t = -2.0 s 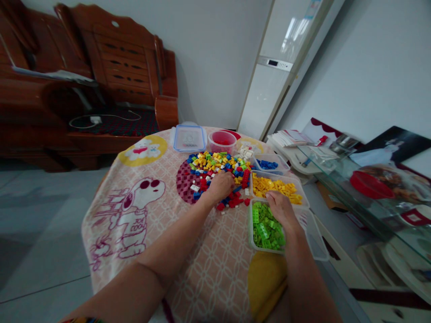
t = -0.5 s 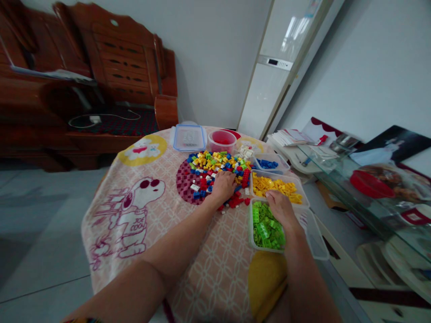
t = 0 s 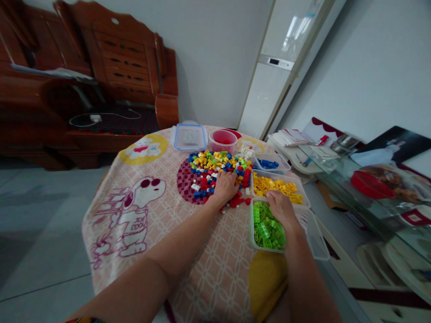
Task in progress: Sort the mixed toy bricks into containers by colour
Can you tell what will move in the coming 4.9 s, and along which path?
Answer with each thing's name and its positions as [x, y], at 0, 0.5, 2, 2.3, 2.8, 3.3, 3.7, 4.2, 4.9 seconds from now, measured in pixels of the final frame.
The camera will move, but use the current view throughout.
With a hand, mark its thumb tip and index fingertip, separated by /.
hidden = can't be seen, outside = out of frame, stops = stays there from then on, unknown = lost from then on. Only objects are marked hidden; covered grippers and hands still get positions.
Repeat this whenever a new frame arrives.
left hand: [237, 184]/[236, 181] [236, 183]/[240, 180] [222, 175]/[224, 175] [223, 175]/[226, 174] [251, 188]/[256, 186] [242, 181]/[248, 179] [213, 175]/[217, 174] [215, 176]/[217, 176] [235, 179]/[238, 177]

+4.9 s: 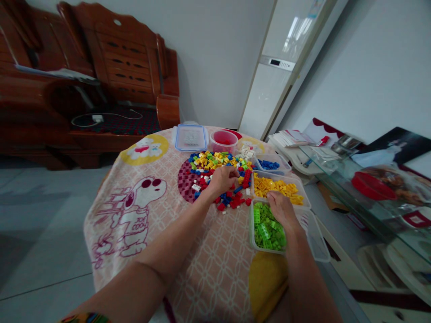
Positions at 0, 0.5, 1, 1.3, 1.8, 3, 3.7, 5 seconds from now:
left hand: [235, 180]/[239, 178] [255, 197]/[260, 196] [224, 176]/[227, 176] [222, 178]/[225, 178] [231, 178]/[234, 177] [255, 200]/[263, 191] [257, 200]/[262, 190] [254, 199]/[260, 182]
right hand: [268, 194]/[265, 201] [268, 194]/[266, 201] [268, 195]/[266, 201] [268, 194]/[266, 201] [268, 195]/[266, 201] [261, 224]/[254, 210] [277, 221]/[273, 214] [264, 194]/[257, 195]

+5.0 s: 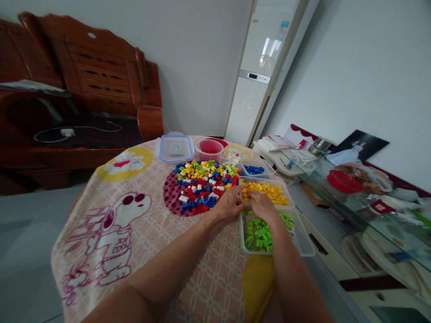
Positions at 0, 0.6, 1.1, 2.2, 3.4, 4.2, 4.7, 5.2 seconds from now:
clear tub of blue bricks: [256, 170] [256, 170] [256, 170] [256, 170] [257, 168] [250, 165] [243, 161] [242, 155]
clear tub of green bricks: [273, 231] [270, 231] [273, 229] [276, 230] [273, 216] stops
left hand: [242, 205]/[246, 187] [242, 205]/[247, 189] [243, 200]/[246, 188] [214, 176]/[216, 171] [182, 170]/[183, 167] [185, 169]/[187, 166] stops
right hand: [252, 199]/[245, 200] [292, 207]/[291, 199] [304, 220]/[296, 217] [307, 220]/[300, 216] [246, 171]/[241, 172] [239, 171]/[233, 172] [243, 161]/[238, 161] [233, 175]/[230, 174]

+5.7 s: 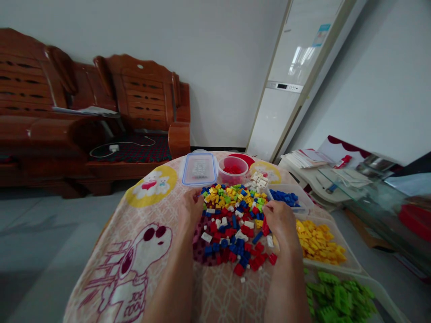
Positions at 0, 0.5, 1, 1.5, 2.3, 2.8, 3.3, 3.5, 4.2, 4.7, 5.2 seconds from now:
pile of mixed toy bricks: [235, 224] [234, 219] [236, 213] [239, 215] [238, 212] [236, 211] stops
left hand: [201, 195]/[203, 191] [270, 267]/[277, 262] [261, 250]/[267, 249] [235, 244]/[240, 245] [245, 228]/[249, 226] [240, 235]/[241, 240] [219, 190]/[222, 189] [213, 188]/[216, 186] stops
right hand: [266, 206]/[263, 212] [288, 194]/[283, 195] [283, 193]/[276, 195] [278, 195]/[272, 196] [272, 194]/[266, 196] [275, 196]/[268, 197] [267, 200]/[261, 199] [256, 203]/[252, 204] [234, 208]/[235, 210] [275, 198]/[279, 193] [249, 197]/[245, 195]

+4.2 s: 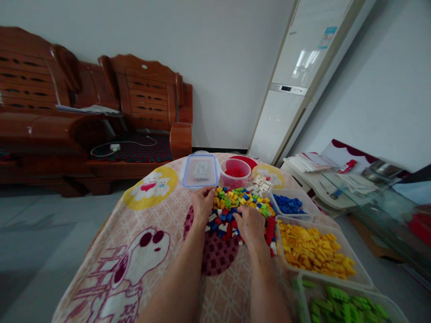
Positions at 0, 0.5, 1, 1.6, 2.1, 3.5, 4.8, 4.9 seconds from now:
right hand: [236, 213]/[237, 215] [279, 204]/[284, 198] [252, 202]/[247, 199] [234, 214]/[236, 209] [246, 201]/[247, 199] [229, 219]/[229, 220] [269, 200]/[271, 196] [254, 200]/[251, 198]

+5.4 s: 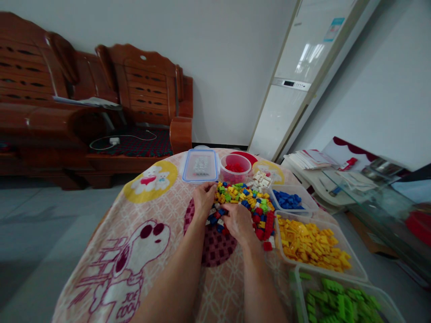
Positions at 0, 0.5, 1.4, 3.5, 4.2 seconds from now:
left hand: [215, 186]/[218, 185] [215, 186]/[218, 185] [215, 186]/[218, 185] [267, 237]/[276, 230] unknown
right hand: [224, 216]/[219, 210] [231, 203]/[231, 200] [245, 199]/[242, 198] unknown

